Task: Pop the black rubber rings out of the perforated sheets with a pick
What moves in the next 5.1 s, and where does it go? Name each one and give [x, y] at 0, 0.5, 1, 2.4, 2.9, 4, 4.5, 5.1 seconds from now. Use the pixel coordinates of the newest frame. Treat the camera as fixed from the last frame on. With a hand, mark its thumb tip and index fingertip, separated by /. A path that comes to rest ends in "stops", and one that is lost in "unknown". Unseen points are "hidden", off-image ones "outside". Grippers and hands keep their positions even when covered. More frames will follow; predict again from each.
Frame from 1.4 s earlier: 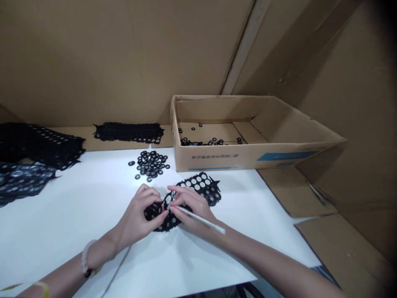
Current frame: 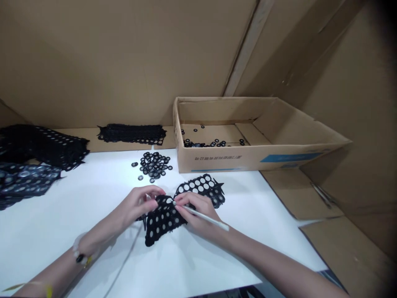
black perforated rubber sheet: [179, 205] [177, 205] [182, 200] [184, 197] [182, 196] [182, 199] [181, 199] [180, 202]
white pen-shaped pick: [202, 216] [200, 215] [201, 214] [202, 224] [201, 224] [202, 213] [207, 209] [210, 210]
left hand: [160, 198]/[164, 194] [159, 214]/[150, 219] [168, 208]/[162, 209] [171, 211]/[167, 212] [159, 202]/[157, 194] [153, 185]/[155, 175] [163, 197]/[162, 193] [167, 201]/[158, 209]

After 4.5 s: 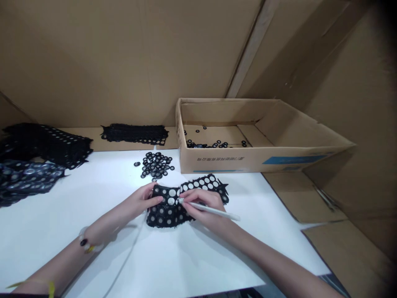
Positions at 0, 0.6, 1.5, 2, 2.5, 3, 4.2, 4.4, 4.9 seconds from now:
white pen-shaped pick: [209, 209] [212, 211] [213, 213] [213, 210] [213, 212] [209, 220] [205, 214] [205, 217] [205, 211]
left hand: [165, 197]/[165, 193] [170, 201]/[160, 208] [170, 202]/[161, 210] [171, 203]/[162, 212] [171, 204]/[167, 212] [170, 207]/[169, 214] [172, 210]/[169, 206] [161, 201]/[160, 194] [158, 205]/[157, 216]
right hand: [185, 202]/[186, 206] [185, 203]/[185, 205] [185, 205]/[188, 209] [185, 205]/[190, 208] [185, 205]/[188, 210] [182, 207]/[184, 214] [180, 205]/[182, 210] [179, 207]/[182, 212] [184, 198]/[186, 203]

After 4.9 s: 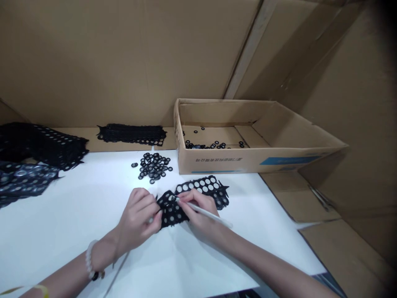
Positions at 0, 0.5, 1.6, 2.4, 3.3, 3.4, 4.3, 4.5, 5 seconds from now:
black perforated rubber sheet: [184, 199] [184, 199] [182, 202] [187, 195] [188, 194] [189, 194] [190, 193] [196, 194] [190, 194]
white pen-shaped pick: [204, 213] [204, 209] [204, 207] [208, 214] [206, 223] [207, 219] [204, 209] [210, 198] [205, 206]
left hand: [156, 208]/[155, 219] [144, 176]/[142, 175] [159, 204]/[146, 210] [167, 202]/[162, 211] [169, 206]/[167, 214] [171, 209]/[170, 215] [158, 209]/[158, 217] [138, 183]/[136, 194] [158, 193]/[159, 179]

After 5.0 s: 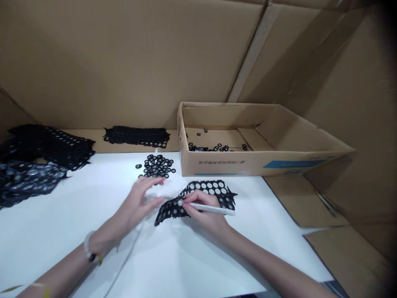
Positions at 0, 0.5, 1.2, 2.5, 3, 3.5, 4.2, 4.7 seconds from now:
black perforated rubber sheet: [194, 195] [188, 205] [189, 206] [192, 196] stops
white pen-shaped pick: [208, 208] [218, 216] [212, 221] [210, 235] [211, 230] [217, 224] [225, 216] [216, 223]
left hand: [162, 193]/[163, 180] [169, 200]/[168, 209] [170, 208]/[170, 221] [172, 209]/[166, 209] [163, 208]/[164, 211] [151, 178]/[146, 182] [170, 198]/[164, 207] [168, 206]/[170, 212]
right hand: [185, 205]/[186, 207] [190, 209]/[193, 212] [189, 209]/[190, 217] [186, 215]/[182, 220] [188, 211]/[181, 214] [191, 206]/[186, 209] [195, 203]/[192, 200] [188, 210]/[187, 208]

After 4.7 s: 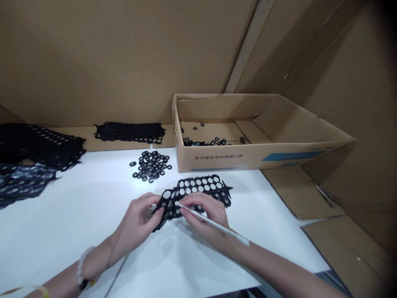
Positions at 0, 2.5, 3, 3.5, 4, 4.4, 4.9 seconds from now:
black perforated rubber sheet: [188, 195] hidden hidden hidden [194, 199] [182, 194] [171, 196]
white pen-shaped pick: [212, 223] hidden hidden hidden [207, 194] [220, 192] [213, 165]

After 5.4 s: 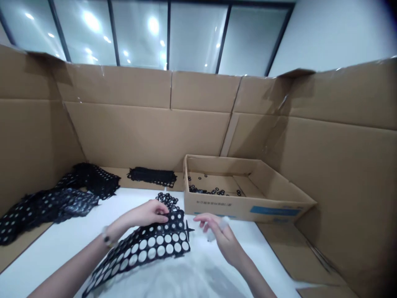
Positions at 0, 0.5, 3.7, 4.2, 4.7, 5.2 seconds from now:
black perforated rubber sheet: [144, 247] [153, 257] [150, 254] [151, 252] [153, 252] hidden
white pen-shaped pick: [217, 228] [211, 232] [202, 238] [207, 248] stops
left hand: [165, 219]/[164, 223] [180, 232]/[181, 234] [181, 240]/[179, 237] [176, 227]/[176, 227] [181, 242]/[179, 240] unknown
right hand: [208, 220]/[195, 228] [200, 225]/[194, 226] [197, 233]/[192, 235] [194, 236]/[188, 238] [193, 237]/[188, 239] [192, 239]/[187, 240]

